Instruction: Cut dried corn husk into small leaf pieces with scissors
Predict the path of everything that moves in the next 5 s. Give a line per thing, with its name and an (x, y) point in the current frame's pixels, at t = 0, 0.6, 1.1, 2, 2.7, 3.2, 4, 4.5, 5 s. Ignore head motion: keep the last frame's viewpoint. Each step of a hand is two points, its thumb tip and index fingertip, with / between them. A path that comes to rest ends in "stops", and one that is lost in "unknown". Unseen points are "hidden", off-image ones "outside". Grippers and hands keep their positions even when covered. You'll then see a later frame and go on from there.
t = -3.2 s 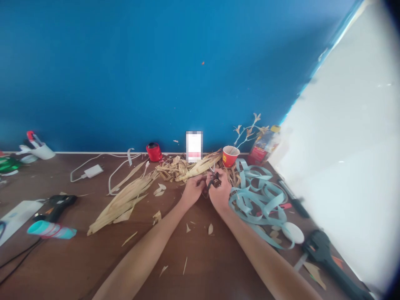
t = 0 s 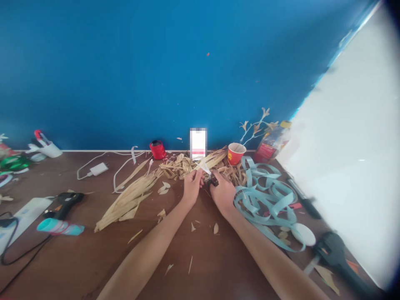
black-handled scissors: (211, 176) (210, 175) (210, 176) (220, 175) (220, 175) (209, 177) stops
small dried corn husk piece: (201, 167) (201, 166) (200, 166) (211, 173) (210, 173) (198, 168) stops
left hand: (201, 169)/(203, 179) (201, 169)/(203, 179) (201, 170)/(204, 178) (210, 176)/(211, 183) (212, 177)/(210, 178) (200, 170)/(197, 170) stops
right hand: (215, 184)/(210, 172) (216, 184)/(211, 172) (214, 184)/(211, 172) (215, 174)/(219, 168) (215, 176)/(218, 169) (210, 184)/(207, 177) stops

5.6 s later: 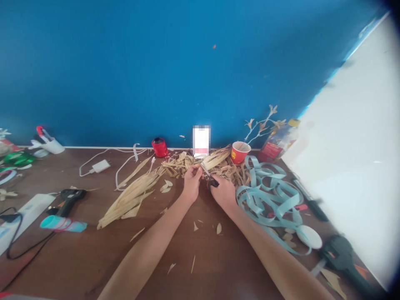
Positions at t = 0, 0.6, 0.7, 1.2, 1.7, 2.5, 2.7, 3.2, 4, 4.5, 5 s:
black-handled scissors: (211, 178) (210, 177) (210, 177) (210, 177) (210, 177) (213, 175) (214, 173) (217, 174) (221, 176) (223, 175) (210, 177)
small dried corn husk piece: (201, 167) (201, 167) (201, 167) (200, 167) (200, 167) (200, 168) (202, 168) (204, 169) (211, 173) (213, 173) (202, 168)
left hand: (203, 168)/(201, 167) (202, 168)/(201, 168) (202, 167)/(200, 168) (200, 167)/(199, 168) (199, 167)/(200, 168) (200, 168)/(200, 173) (204, 168)/(204, 170) (206, 170)/(206, 170) (212, 174)/(212, 174) (216, 177)/(214, 182) (204, 169)/(205, 174)
right hand: (212, 184)/(209, 180) (212, 184)/(210, 182) (212, 183)/(210, 182) (212, 184)/(209, 180) (213, 184)/(209, 178) (216, 182)/(212, 175) (217, 182)/(213, 174) (218, 182)/(216, 172) (218, 177)/(218, 170) (219, 175)/(221, 169) (213, 184)/(209, 177)

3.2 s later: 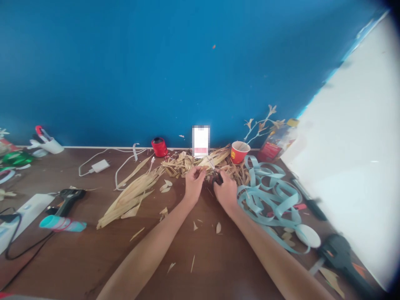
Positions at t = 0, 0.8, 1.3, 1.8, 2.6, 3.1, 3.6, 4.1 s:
small dried corn husk piece: (204, 168) (211, 173) (213, 172) (202, 168) stops
left hand: (206, 170)/(206, 169) (211, 174)/(211, 174) (216, 177)/(214, 182) (203, 169)/(204, 174) stops
right hand: (217, 181)/(215, 171) (217, 177)/(217, 170) (219, 174)/(220, 169) (213, 184)/(209, 177) (213, 183)/(208, 179) (213, 184)/(208, 177) (215, 183)/(209, 177) (216, 183)/(212, 174)

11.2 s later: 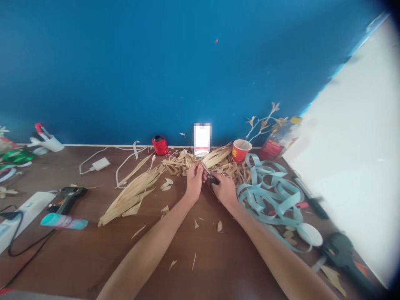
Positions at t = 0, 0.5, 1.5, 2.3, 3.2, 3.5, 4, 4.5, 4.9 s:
black-handled scissors: (210, 176) (210, 176) (218, 172) (224, 171) (211, 175) (212, 175) (214, 173) stops
small dried corn husk piece: (199, 164) (198, 164) (206, 168) (213, 169) (204, 167) stops
left hand: (202, 165)/(203, 170) (200, 164)/(202, 171) (207, 167)/(207, 174) (208, 167)/(209, 172) stops
right hand: (213, 182)/(208, 175) (213, 183)/(208, 177) (217, 179)/(212, 172) (215, 172)/(215, 167) (213, 182)/(208, 174) (213, 182)/(209, 175) (216, 180)/(210, 176) (218, 179)/(214, 170) (217, 179)/(214, 170)

